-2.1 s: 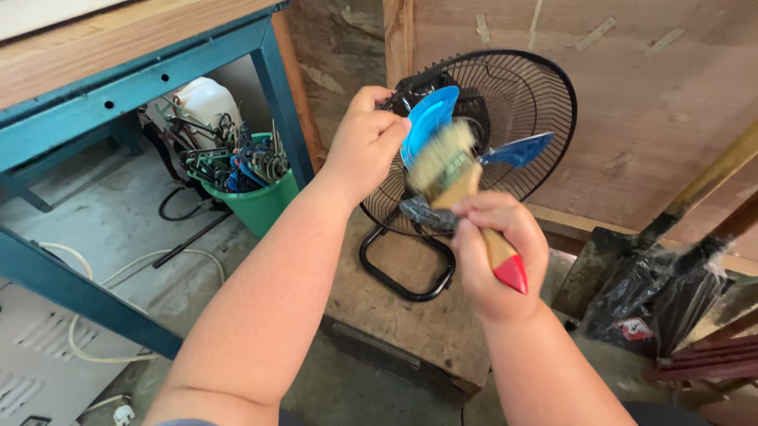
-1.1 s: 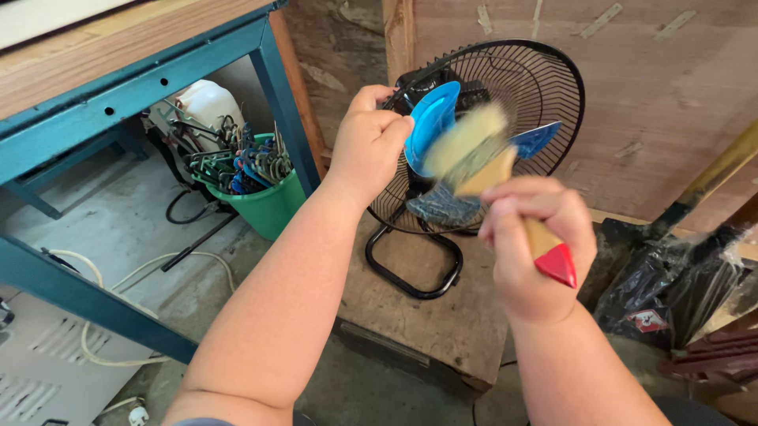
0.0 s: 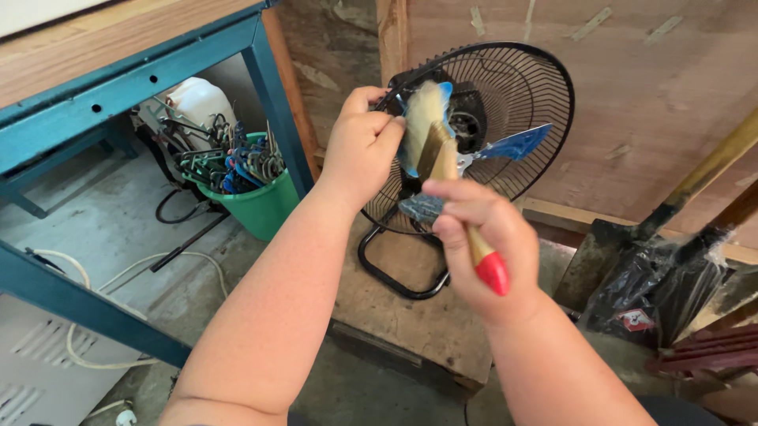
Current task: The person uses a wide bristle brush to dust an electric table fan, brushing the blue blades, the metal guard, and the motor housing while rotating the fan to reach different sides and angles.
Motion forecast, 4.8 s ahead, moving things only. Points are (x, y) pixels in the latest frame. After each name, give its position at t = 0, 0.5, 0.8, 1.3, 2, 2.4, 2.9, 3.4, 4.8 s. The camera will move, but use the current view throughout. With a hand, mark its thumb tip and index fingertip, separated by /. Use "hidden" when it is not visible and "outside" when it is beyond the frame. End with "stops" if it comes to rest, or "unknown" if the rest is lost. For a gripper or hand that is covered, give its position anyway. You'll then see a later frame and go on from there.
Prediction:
wide bristle brush with red-tipped wooden handle: (445, 173) (461, 157) (504, 159) (492, 137) (438, 158) (464, 151) (453, 154) (475, 169) (476, 146)
black table fan with blue blades: (467, 144) (475, 144) (452, 145) (443, 150) (431, 168) (426, 162) (425, 167) (427, 162) (433, 154)
left hand: (402, 122)/(399, 133) (401, 124)/(401, 138) (400, 125)/(401, 137) (396, 127)/(397, 137) (372, 111)/(392, 131) (365, 107)/(380, 97) (364, 108)/(385, 104) (363, 108)/(398, 132) (366, 113)/(396, 134)
right hand: (444, 224)/(453, 223) (468, 203)/(471, 205) (508, 190)/(510, 197) (511, 179)/(514, 179) (468, 183)/(475, 188) (503, 191)/(508, 190) (481, 198)/(486, 196) (501, 206)/(506, 205) (489, 190)/(486, 186)

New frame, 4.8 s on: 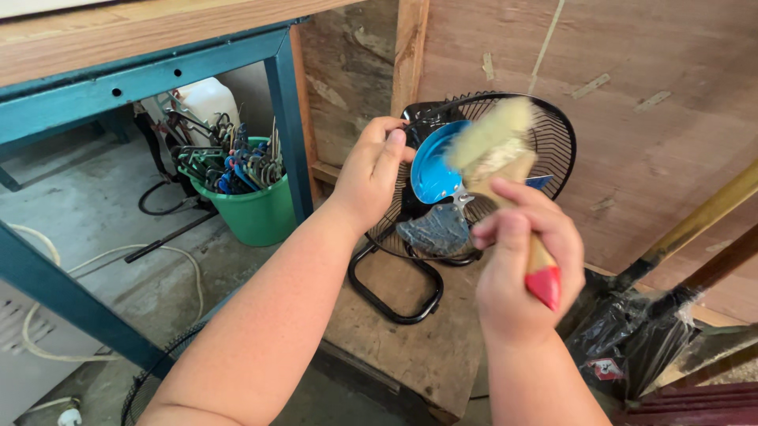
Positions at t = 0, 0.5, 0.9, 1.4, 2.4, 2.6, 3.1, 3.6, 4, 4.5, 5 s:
wide bristle brush with red-tipped wooden handle: (505, 180) (500, 197) (455, 230) (460, 224) (478, 229) (492, 211) (490, 221) (502, 182) (529, 184) (498, 224) (502, 191)
black table fan with blue blades: (452, 181) (446, 185) (454, 173) (460, 174) (471, 179) (474, 170) (472, 175) (475, 178) (464, 179) (457, 181) (456, 180)
left hand: (396, 135)/(417, 158) (407, 166)/(412, 165) (405, 165)/(411, 165) (406, 165)/(411, 165) (410, 164)/(420, 161) (410, 166)/(418, 163) (411, 165)/(417, 164) (411, 165)/(421, 162) (413, 166)/(419, 163) (406, 167)/(411, 166) (406, 168)/(410, 165)
right hand: (513, 221)/(508, 218) (525, 230)/(516, 227) (462, 247)/(457, 258) (465, 241)/(461, 253) (502, 229)/(493, 240) (529, 204)/(520, 218) (526, 198)/(522, 214) (530, 207)/(521, 219) (537, 211)/(528, 218) (500, 258)/(496, 263) (498, 235)/(495, 236)

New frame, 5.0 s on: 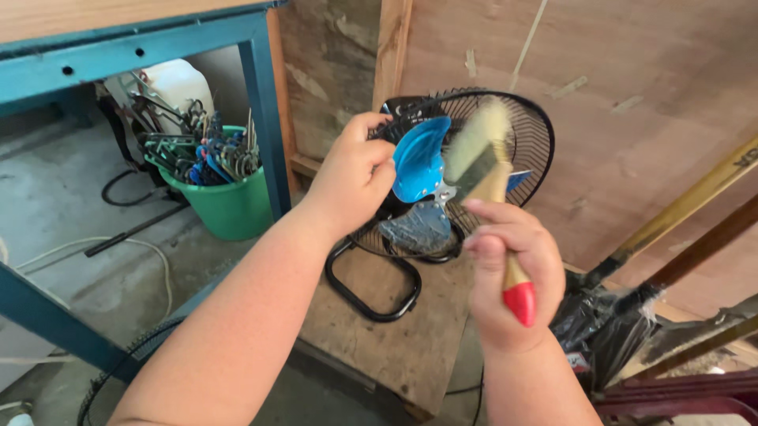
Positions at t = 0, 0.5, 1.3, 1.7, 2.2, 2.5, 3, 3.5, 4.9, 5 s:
wide bristle brush with red-tipped wooden handle: (491, 192) (434, 206) (476, 269) (454, 206) (460, 225) (442, 250) (495, 256) (472, 175) (494, 185) (470, 188)
black table fan with blue blades: (442, 178) (452, 175) (428, 168) (427, 171) (426, 173) (418, 171) (430, 174) (433, 181) (429, 182) (427, 183)
left hand: (392, 164)/(396, 161) (385, 168)/(392, 162) (377, 233)/(366, 203) (373, 247)/(360, 221) (356, 238)/(350, 215) (365, 234)/(353, 199) (396, 196)/(385, 157) (420, 172)/(424, 139) (405, 174)/(412, 135) (405, 173)/(413, 134)
right hand: (487, 237)/(484, 238) (421, 245)/(424, 252) (462, 300)/(473, 305) (437, 249)/(448, 247) (459, 247)/(462, 244) (453, 263)/(452, 264) (531, 278)/(550, 268) (468, 235)/(479, 213) (511, 221)/(504, 220) (487, 213)/(480, 216)

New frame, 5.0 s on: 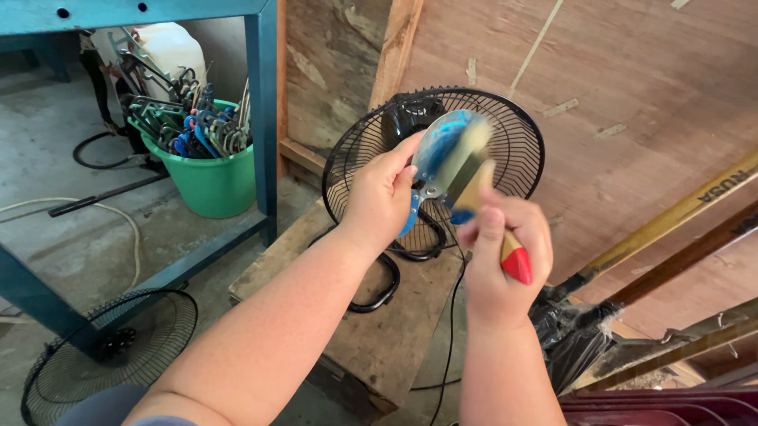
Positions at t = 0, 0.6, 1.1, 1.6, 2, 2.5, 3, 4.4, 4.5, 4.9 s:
wide bristle brush with red-tipped wooden handle: (478, 189) (507, 183) (472, 174) (497, 183) (494, 171) (459, 185) (453, 200) (463, 204) (478, 198) (452, 217)
black table fan with blue blades: (432, 180) (432, 179) (430, 178) (432, 181) (429, 176) (426, 178) (430, 180) (442, 182) (443, 180) (449, 177)
left hand: (412, 167)/(426, 130) (410, 168)/(425, 130) (409, 171)/(424, 132) (409, 168)/(423, 131) (407, 166)/(421, 130) (404, 167)/(420, 127) (407, 170)/(424, 133) (393, 142)/(425, 135) stops
right hand: (493, 215)/(485, 217) (526, 204)/(521, 200) (462, 199)/(464, 210) (492, 212)/(490, 222) (505, 213)/(498, 212) (467, 218)/(462, 229) (474, 229)/(463, 237) (482, 230)/(476, 232) (504, 225)/(492, 232) (457, 255)/(456, 266)

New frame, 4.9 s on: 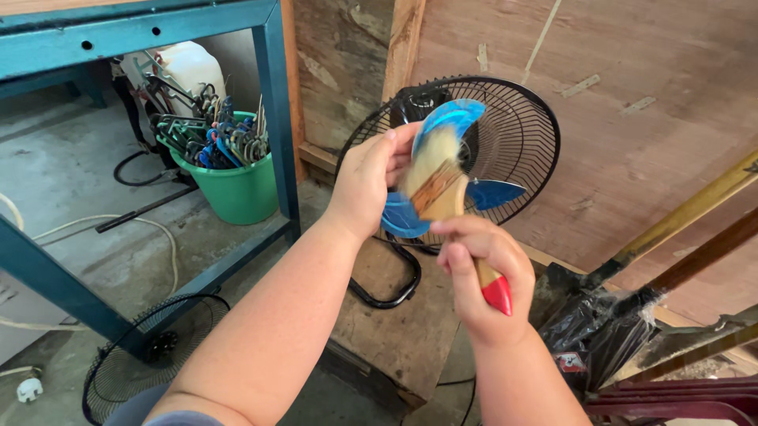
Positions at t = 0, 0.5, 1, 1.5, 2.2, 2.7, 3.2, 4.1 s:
wide bristle brush with red-tipped wooden handle: (448, 207) (496, 175) (470, 174) (478, 172) (478, 169) (487, 166) (532, 164) (516, 165)
black table fan with blue blades: (450, 168) (443, 171) (437, 175) stops
left hand: (388, 132)/(424, 126) (422, 164)/(426, 137) (416, 163)/(419, 146) (415, 168)/(422, 148) stops
right hand: (455, 245)/(454, 257) (500, 217)/(499, 226) (471, 208)/(466, 213) (465, 209)/(464, 211) (478, 207)/(472, 206) (486, 202)/(475, 202) (549, 192)/(538, 184) (533, 192)/(522, 184)

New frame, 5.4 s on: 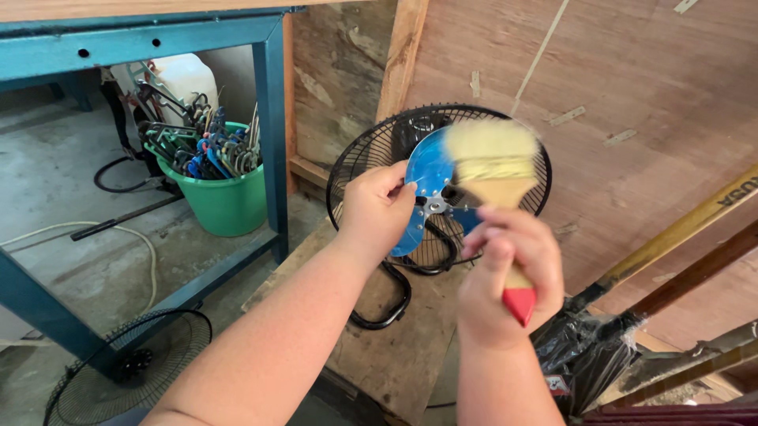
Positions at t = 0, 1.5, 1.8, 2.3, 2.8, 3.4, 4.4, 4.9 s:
wide bristle brush with red-tipped wooden handle: (500, 196) (474, 210) (472, 199) (455, 233) (464, 196) (456, 226) (473, 209) (452, 248)
black table fan with blue blades: (437, 194) (439, 190) (437, 190) (442, 187) (440, 191) (458, 183) (441, 191) (441, 188)
left hand: (413, 188)/(419, 167) (413, 182)/(419, 164) (412, 183)/(420, 161) (408, 186)/(421, 164) (388, 150)/(424, 150) (373, 142)/(422, 151) (417, 168)/(421, 151) (414, 170)/(418, 154)
right hand: (502, 244)/(496, 236) (507, 220)/(498, 230) (495, 227)/(493, 238) (462, 269)/(447, 260) (475, 241)/(471, 247) (471, 248)/(468, 257) (468, 246)/(469, 249) (439, 275)/(444, 280)

